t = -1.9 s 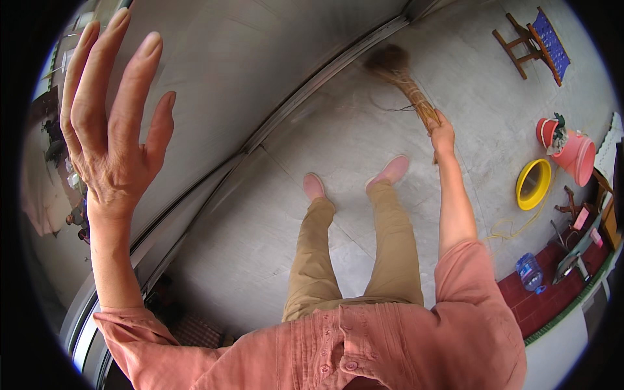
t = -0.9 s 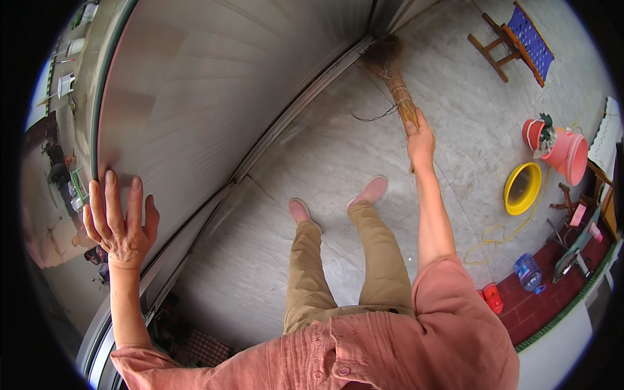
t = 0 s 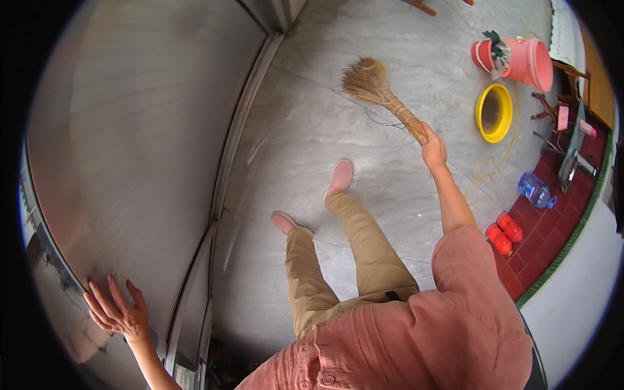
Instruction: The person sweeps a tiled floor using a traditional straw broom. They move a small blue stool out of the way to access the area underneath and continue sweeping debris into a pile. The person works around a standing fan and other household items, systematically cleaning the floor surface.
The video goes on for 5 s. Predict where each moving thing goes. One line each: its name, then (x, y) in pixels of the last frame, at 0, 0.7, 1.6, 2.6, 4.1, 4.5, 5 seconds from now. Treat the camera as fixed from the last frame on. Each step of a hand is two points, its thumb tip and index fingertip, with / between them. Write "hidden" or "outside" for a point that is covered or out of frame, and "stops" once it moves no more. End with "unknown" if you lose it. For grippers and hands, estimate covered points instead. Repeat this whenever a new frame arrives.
straw hand broom: (390, 101) (415, 127) (445, 74) (474, 24) (438, 25) (358, 9) (385, 9)
small wooden stool with blue woven seat: (434, 4) (434, 4) (434, 4) (434, 4) (372, 85) (362, 127) (357, 148)
left hand: (122, 283)/(105, 273) (127, 277)/(113, 263) (142, 276)/(103, 254) (325, 37)/(314, 36) (373, 89)/(357, 94) (358, 138)/(346, 140) (353, 160)/(341, 180)
right hand: (416, 136)/(417, 122) (430, 172)/(436, 170) (439, 105)/(439, 104) (474, 46)/(471, 48) (473, 59)/(467, 43) (396, 7)/outside (429, 18)/(417, 8)

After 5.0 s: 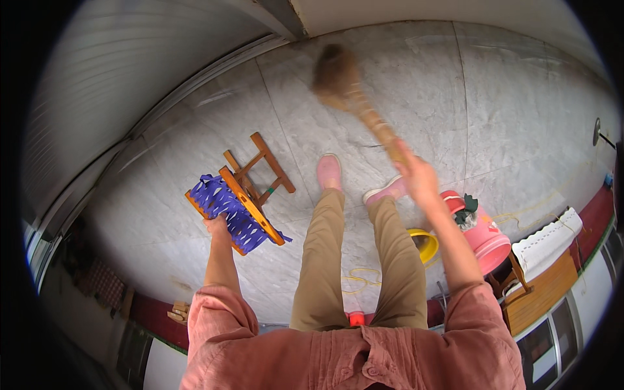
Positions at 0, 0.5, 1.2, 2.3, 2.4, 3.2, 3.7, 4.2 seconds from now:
straw hand broom: (363, 110) (467, 111) (456, 126) (448, 180) (457, 179) (485, 107) (512, 99) (556, 112)
left hand: (224, 212)/(205, 218) (244, 211)/(229, 208) (355, 258)/(351, 247) (362, 253)/(353, 235) (368, 258)/(352, 235) (443, 218)/(439, 172) (456, 199)/(446, 153) (473, 202)/(464, 158)
right hand: (401, 163)/(402, 140) (474, 150)/(481, 134) (477, 167)/(478, 150) (478, 215)/(473, 199) (484, 205)/(478, 191) (501, 142)/(497, 122) (519, 152)/(522, 134) (557, 140)/(559, 132)

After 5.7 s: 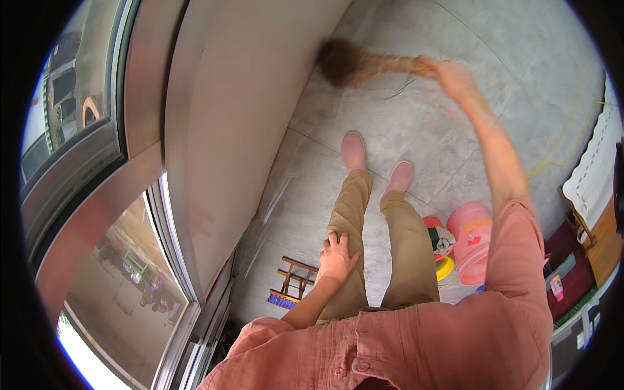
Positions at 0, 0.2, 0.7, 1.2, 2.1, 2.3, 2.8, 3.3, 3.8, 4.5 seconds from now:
straw hand broom: (386, 63) (465, 26) (466, 38) (475, 96) (454, 165) (465, 182) (416, 234) (491, 145) (509, 71) (546, 93)
left hand: (358, 254)/(345, 233) (354, 248)/(341, 228) (350, 238)/(339, 220) (353, 237)/(342, 219) (450, 195)/(439, 178) (455, 218)/(447, 200) (353, 194)/(360, 166) (358, 185)/(358, 167) (374, 170)/(374, 152) (442, 149)/(432, 125)
right hand: (431, 74)/(421, 62) (480, 64)/(479, 46) (484, 76)/(484, 60) (507, 138)/(505, 119) (437, 248)/(458, 223) (447, 227)/(457, 211) (418, 232)/(410, 228) (486, 154)/(479, 150) (507, 69)/(501, 73) (545, 99)/(538, 101)

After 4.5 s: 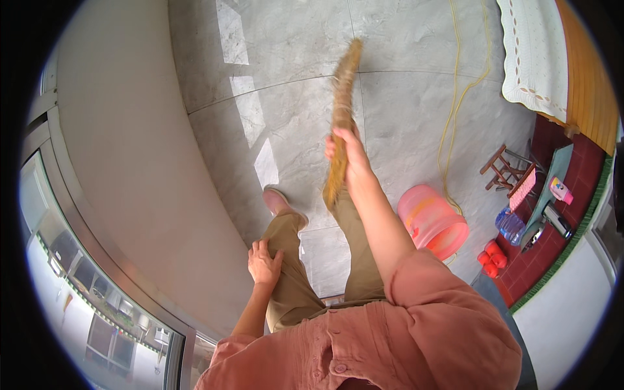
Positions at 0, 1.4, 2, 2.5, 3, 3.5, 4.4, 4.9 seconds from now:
straw hand broom: (342, 109) (342, 18) (224, 180) (224, 39) outside (192, 16) outside (224, 85)
left hand: (282, 252)/(270, 242) (300, 211)/(289, 207) (306, 216)/(297, 214) (299, 216)/(293, 215) (296, 194)/(285, 193) (57, 180)/(39, 173) (70, 166)/(64, 140) (72, 158)/(62, 131)
right hand: (337, 130)/(342, 125) (359, 36)/(351, 45) (254, 163)/(239, 153) (249, 50)/(247, 35) outside outside outside (251, 67)/(236, 69)

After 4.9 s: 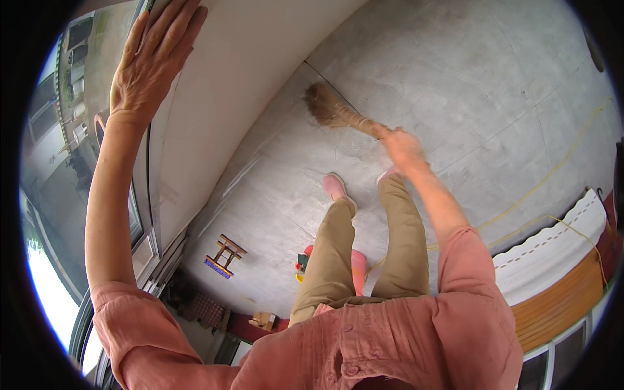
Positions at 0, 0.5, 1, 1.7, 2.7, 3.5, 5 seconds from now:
straw hand broom: (357, 121) (434, 154) (340, 139) (351, 177) (499, 127) (451, 56) (482, 4)
left hand: (186, 47)/(207, 7) (180, 43)/(194, 12) (187, 44)/(195, 19) (178, 47)/(187, 15) (169, 58)/(193, 22) (244, 3)/outside unknown
right hand: (384, 141)/(376, 125) (438, 197)/(450, 180) (376, 166)/(367, 151) (385, 198)/(382, 187) (499, 171)/(508, 157) (477, 116)/(477, 95) (516, 54)/(513, 36)

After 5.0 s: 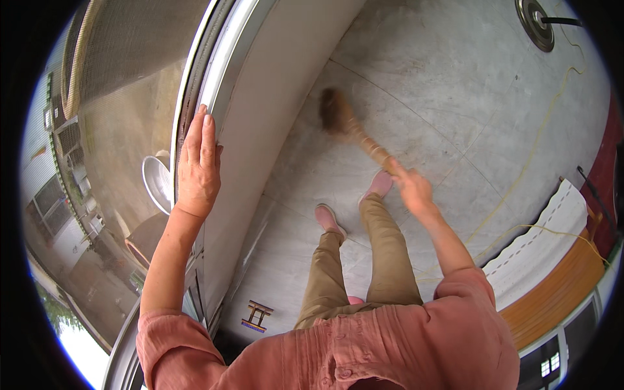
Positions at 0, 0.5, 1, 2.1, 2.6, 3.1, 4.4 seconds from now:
straw hand broom: (361, 138) (459, 150) (364, 175) (440, 91) (435, 44) (455, 27) (484, 26)
left hand: (212, 146)/(209, 113) (216, 138)/(214, 107) (219, 139)/(214, 107) (233, 153)/(224, 107) outside outside outside
right hand: (397, 178)/(394, 158) (467, 190)/(472, 172) (399, 192)/(394, 178) (465, 137)/(466, 117) (473, 75)/(470, 62) (478, 61)/(479, 49) (500, 52)/(502, 46)

